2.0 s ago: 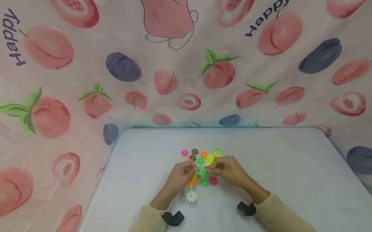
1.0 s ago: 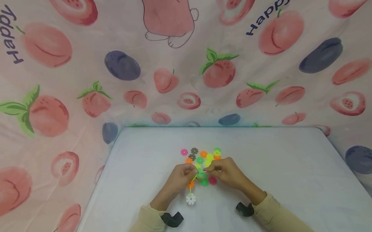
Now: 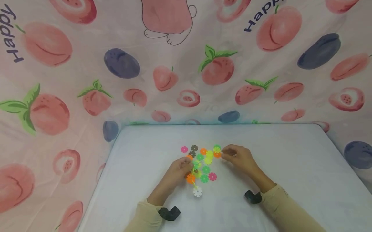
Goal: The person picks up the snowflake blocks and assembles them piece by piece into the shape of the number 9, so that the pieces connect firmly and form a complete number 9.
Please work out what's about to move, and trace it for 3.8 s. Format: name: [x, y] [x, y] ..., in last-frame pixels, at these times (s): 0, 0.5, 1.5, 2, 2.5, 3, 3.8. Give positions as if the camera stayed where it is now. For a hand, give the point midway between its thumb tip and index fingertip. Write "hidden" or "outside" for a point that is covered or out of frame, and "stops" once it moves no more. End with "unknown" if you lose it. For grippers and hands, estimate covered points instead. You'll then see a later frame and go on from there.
white snowflake block: hidden [224, 161] [225, 160] [216, 162] [215, 162] [210, 164] [209, 164]
right hand: [223, 154] [224, 157] [225, 157] [219, 161] [216, 161] [214, 164] [213, 164]

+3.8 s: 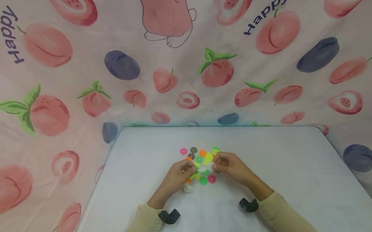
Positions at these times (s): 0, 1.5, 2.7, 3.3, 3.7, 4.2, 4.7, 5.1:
chain of connected snowflake blocks: [192, 178] [192, 177] [191, 178] [192, 177] [192, 177] [198, 180] [201, 179] [200, 177]
white snowflake block: [208, 166] [205, 166] [204, 167] [204, 166] [205, 166] [207, 165] [204, 162] [200, 162]

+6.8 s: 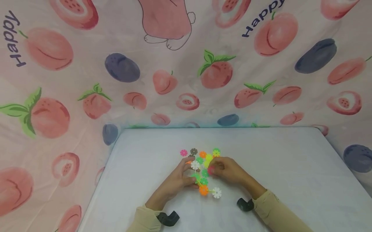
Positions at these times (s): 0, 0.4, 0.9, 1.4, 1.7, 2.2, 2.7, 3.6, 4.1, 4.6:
chain of connected snowflake blocks: [199, 180] [198, 182] [198, 185] stops
white snowflake block: [195, 165] [196, 166] [199, 168] [200, 169] [200, 170] [201, 170] [201, 171] [200, 170] [196, 172] [195, 171]
pink snowflake block: [211, 171] [208, 167] [207, 166] [207, 167] [207, 168] [206, 168] [207, 168] [204, 167] [200, 167] [198, 166]
right hand: [211, 170] [210, 168] [208, 166] [208, 168] [208, 169] [208, 169] [208, 171] [206, 168] [211, 160] [218, 155]

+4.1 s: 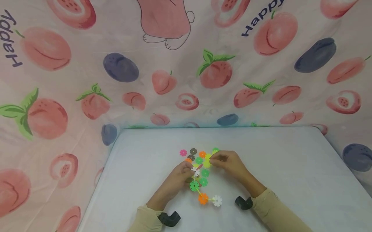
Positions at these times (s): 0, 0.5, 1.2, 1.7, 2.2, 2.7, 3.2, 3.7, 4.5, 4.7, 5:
yellow snowflake block: hidden hidden [216, 153] [217, 154] [216, 156] [217, 157] [215, 160] [211, 162] [208, 165] stops
right hand: [211, 161] [217, 155] [218, 157] [218, 157] [219, 158] [220, 157] [215, 161] [213, 168] [207, 167] stops

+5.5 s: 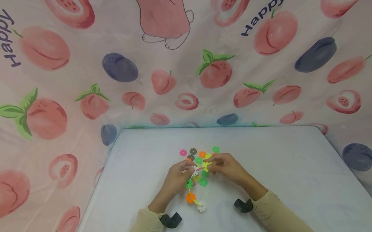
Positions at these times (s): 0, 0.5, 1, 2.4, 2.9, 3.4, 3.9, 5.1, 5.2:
chain of connected snowflake blocks: [191, 186] [195, 187] [201, 192] stops
white snowflake block: [195, 171] [197, 173] [198, 179] [193, 179] [193, 179] [192, 179] [193, 179] [196, 177] [196, 177]
yellow snowflake block: [206, 166] [205, 165] [203, 167] [196, 166] [195, 166] [195, 166] [196, 166] [200, 164] [200, 165]
green snowflake block: [216, 150] [216, 150] [216, 150] hidden [216, 151] [216, 149] [214, 154] [208, 161] [208, 162]
right hand: [207, 165] [206, 164] [206, 166] [211, 151] [213, 152] [215, 149] [216, 153] [209, 162] [209, 163]

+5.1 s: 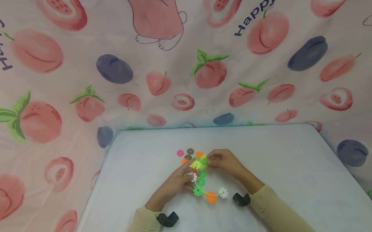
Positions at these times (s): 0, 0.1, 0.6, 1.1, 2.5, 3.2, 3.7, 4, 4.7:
yellow snowflake block: [197, 164] [197, 165] [198, 165] [198, 166] [195, 168] [190, 168] stops
left hand: [196, 167] [196, 168] [196, 168] [196, 168] [196, 169] [193, 168] [189, 165] stops
right hand: [206, 162] [206, 163] [206, 165] [205, 168] [204, 164] [214, 157] [215, 161] stops

